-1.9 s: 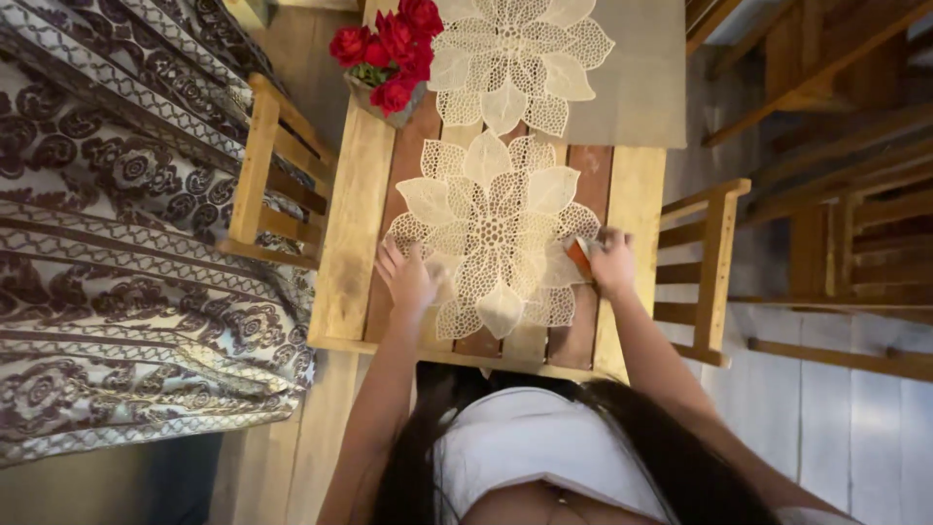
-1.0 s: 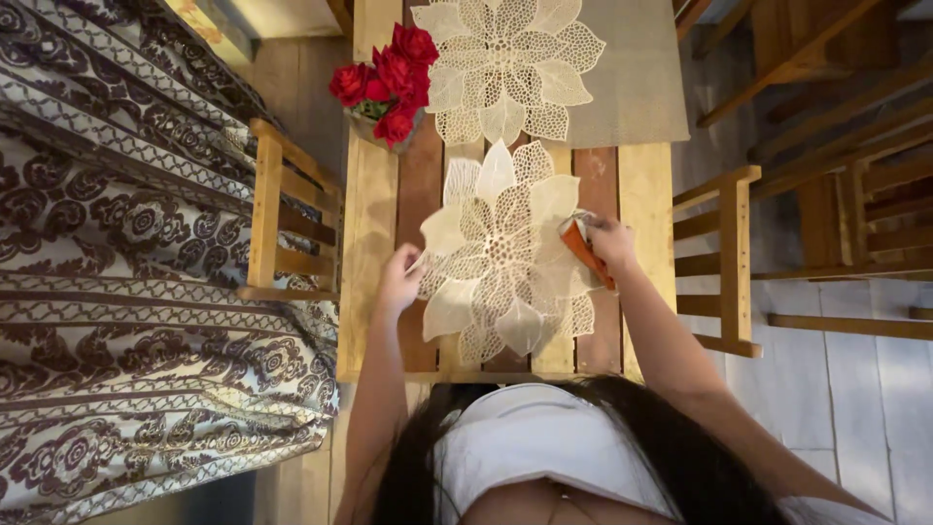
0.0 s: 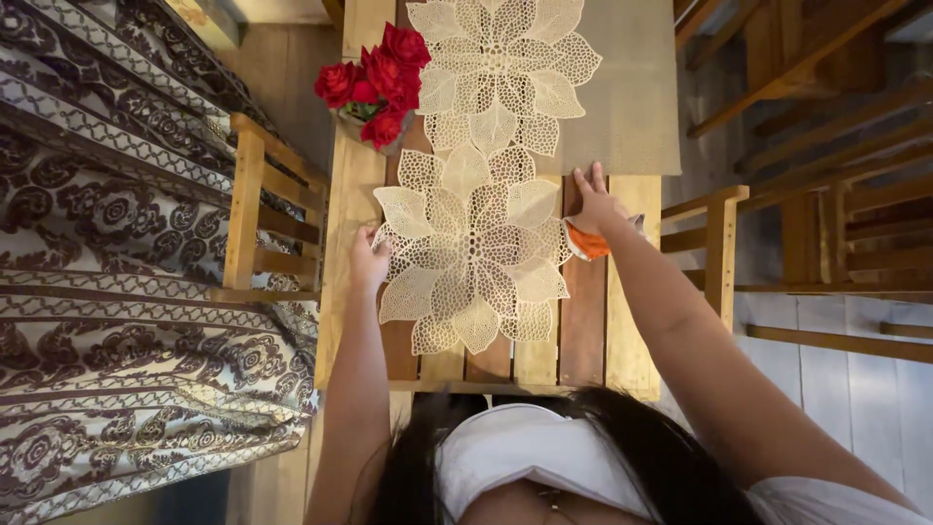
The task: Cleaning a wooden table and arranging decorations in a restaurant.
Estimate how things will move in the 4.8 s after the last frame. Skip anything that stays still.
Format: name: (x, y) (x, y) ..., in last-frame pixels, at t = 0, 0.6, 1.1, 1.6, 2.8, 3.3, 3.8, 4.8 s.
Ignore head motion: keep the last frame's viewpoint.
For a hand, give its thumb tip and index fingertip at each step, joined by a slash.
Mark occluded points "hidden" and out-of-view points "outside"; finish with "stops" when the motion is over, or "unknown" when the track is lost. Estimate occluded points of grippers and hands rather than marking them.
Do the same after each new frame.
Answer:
cream flower-shaped lace placemat: (472, 246) (458, 263) stops
orange and white cleaning cloth: (589, 239) (581, 208) (548, 275) (558, 262) (547, 282) (510, 314) (501, 305) (501, 300)
small square vase: (367, 121) (367, 121) (374, 114) (427, 194) (466, 303) (475, 308) (470, 306) (468, 302)
bunch of large red roses with leafy stems: (367, 88) (367, 88) (371, 77) (437, 165) (468, 276) (478, 265) (471, 261) (451, 253)
sprig of small red roses: (402, 52) (402, 52) (398, 43) (477, 152) (505, 278) (507, 265) (510, 256) (519, 243)
left hand: (388, 238)/(380, 230) (403, 241)/(367, 207) (418, 126)/(347, 82) (470, 200)/(437, 148) (461, 250)/(454, 214) (478, 256)/(473, 219) (480, 242)/(475, 221) (468, 241)/(467, 226)
right hand: (569, 222)/(578, 167) (590, 223)/(593, 189) (529, 300)/(516, 271) (555, 279)/(553, 257) (520, 241)/(512, 220) (473, 292)/(503, 233) (472, 285)/(495, 237) (474, 284)/(496, 263)

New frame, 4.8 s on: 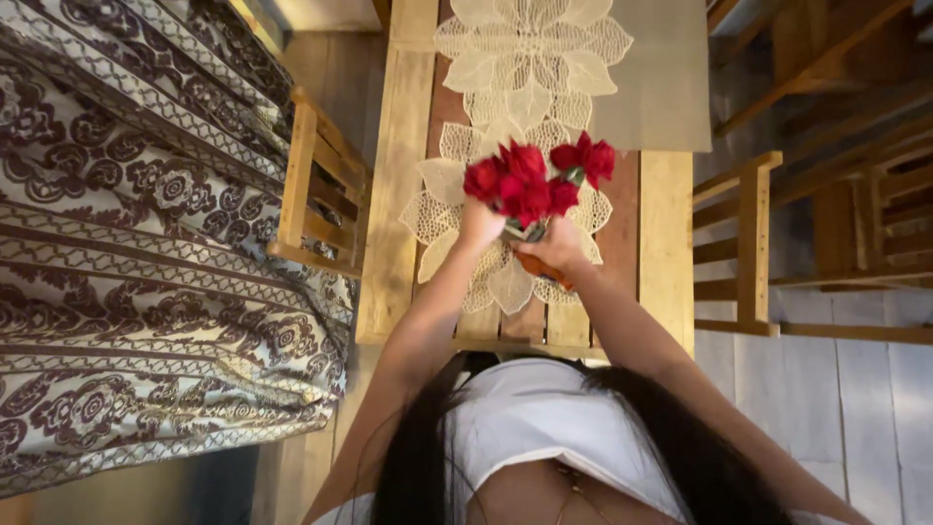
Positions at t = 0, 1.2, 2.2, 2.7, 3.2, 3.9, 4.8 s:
orange and white cleaning cloth: (541, 267) (583, 224) (615, 265) (580, 165) (642, 145) (593, 169) (616, 199)
small square vase: (525, 229) (502, 214) stops
bunch of large red roses with leafy stems: (510, 182) (458, 133) (506, 125) (551, 112) (551, 135) (533, 137) (561, 155)
sprig of small red roses: (579, 168) (594, 159) (584, 260) stops
left hand: (512, 203)/(511, 188) (479, 149)/(483, 152) (500, 148)/(509, 142) (541, 155)/(538, 126) (530, 154)/(541, 131) (546, 189)/(557, 154) (556, 213)/(559, 174)
right hand: (515, 249)/(536, 231) (619, 181)/(600, 169) (642, 217)/(645, 216) (610, 173)/(585, 151) (660, 143)/(671, 117) (581, 199)/(596, 159) (606, 195)/(607, 174)

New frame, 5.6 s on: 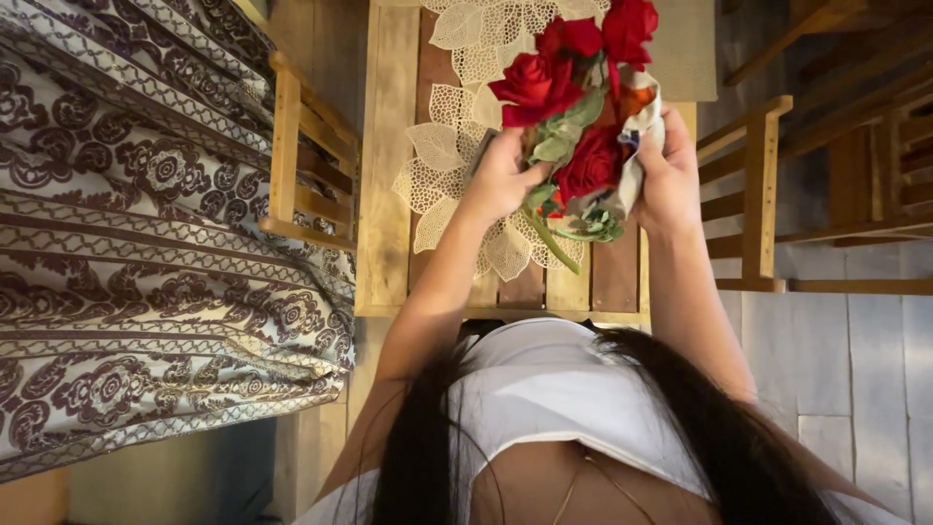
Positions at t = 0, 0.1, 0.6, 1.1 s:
orange and white cleaning cloth: (639, 131) (617, 142) (615, 160) (614, 127)
bunch of large red roses with leafy stems: (571, 114) (565, 110) (598, 114) (537, 101)
left hand: (555, 165)/(556, 119) (549, 163)/(554, 138) (559, 171)/(559, 128) (541, 147)/(539, 140)
right hand: (636, 128)/(638, 108) (608, 152)/(614, 120) (597, 150)/(617, 101) (610, 137)/(628, 109)

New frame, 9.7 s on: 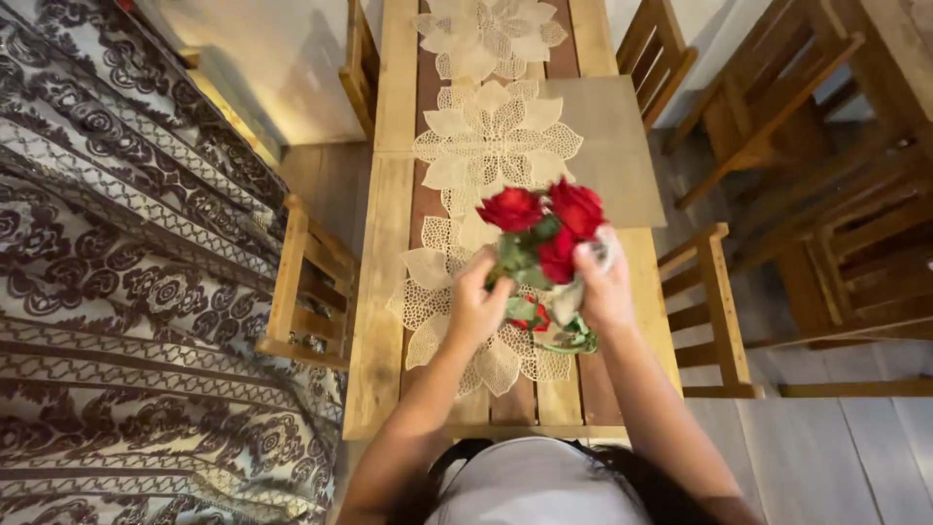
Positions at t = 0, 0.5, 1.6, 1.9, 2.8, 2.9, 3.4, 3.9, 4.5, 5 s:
orange and white cleaning cloth: (586, 270) (577, 248) (603, 237) (577, 235) (580, 249) (583, 250) (591, 210) (612, 219) (595, 239) (582, 250)
bunch of large red roses with leafy stems: (539, 236) (514, 208) (516, 198) (521, 217) (533, 202) (540, 199) (545, 256) (539, 241) (517, 265) (536, 266)
single red rose head: (510, 209) (471, 182) (485, 179) (476, 199) (499, 191) (509, 189) (543, 244) (504, 228) (437, 252) (407, 306)
left hand: (504, 269)/(506, 253) (531, 245)/(524, 236) (524, 237)/(523, 225) (526, 242)/(527, 246) (538, 239)/(533, 222) (542, 239)/(536, 220) (554, 279)/(550, 269) (526, 257)/(524, 251) (502, 248)/(513, 241) (526, 263)/(527, 233)
right hand: (583, 246)/(590, 223) (598, 224)/(570, 201) (644, 226)/(623, 203) (571, 225)/(579, 216) (578, 213)/(573, 201) (585, 208)/(575, 192) (578, 209)/(583, 203) (670, 206)/(615, 182) (604, 236)/(600, 212) (591, 238)/(580, 217)

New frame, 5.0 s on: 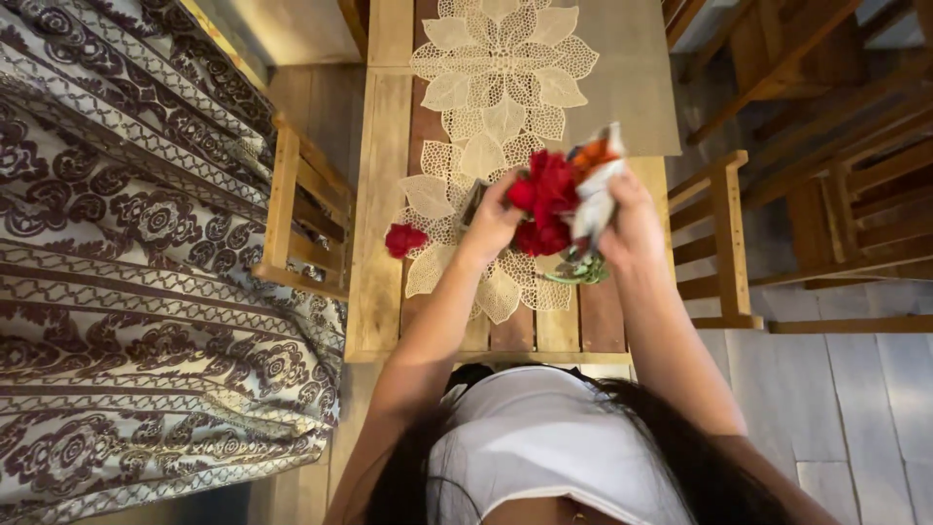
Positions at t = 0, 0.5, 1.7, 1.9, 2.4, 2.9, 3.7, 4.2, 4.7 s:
orange and white cleaning cloth: (595, 187) (581, 213) (570, 241) (578, 233) (600, 214) (578, 276) (525, 222) (558, 197) (549, 214)
bunch of large red roses with leafy stems: (542, 204) (546, 193) (546, 193) (554, 179) (547, 189) (492, 182) (494, 162) (566, 138) (564, 132)
left hand: (532, 201)/(534, 167) (537, 195)/(543, 175) (532, 180)/(540, 152) (540, 206)/(532, 160) (526, 222)/(524, 197) (494, 210)/(483, 183) (528, 202)/(518, 176) (545, 221)/(522, 176) (523, 190)/(519, 184)
right hand: (606, 173)/(595, 150) (559, 187)/(573, 160) (553, 218)/(566, 169) (576, 194)/(586, 161) (640, 158)/(644, 131) (564, 240)/(578, 208) (544, 205)/(531, 168) (584, 162)/(570, 145) (566, 191)/(560, 161)

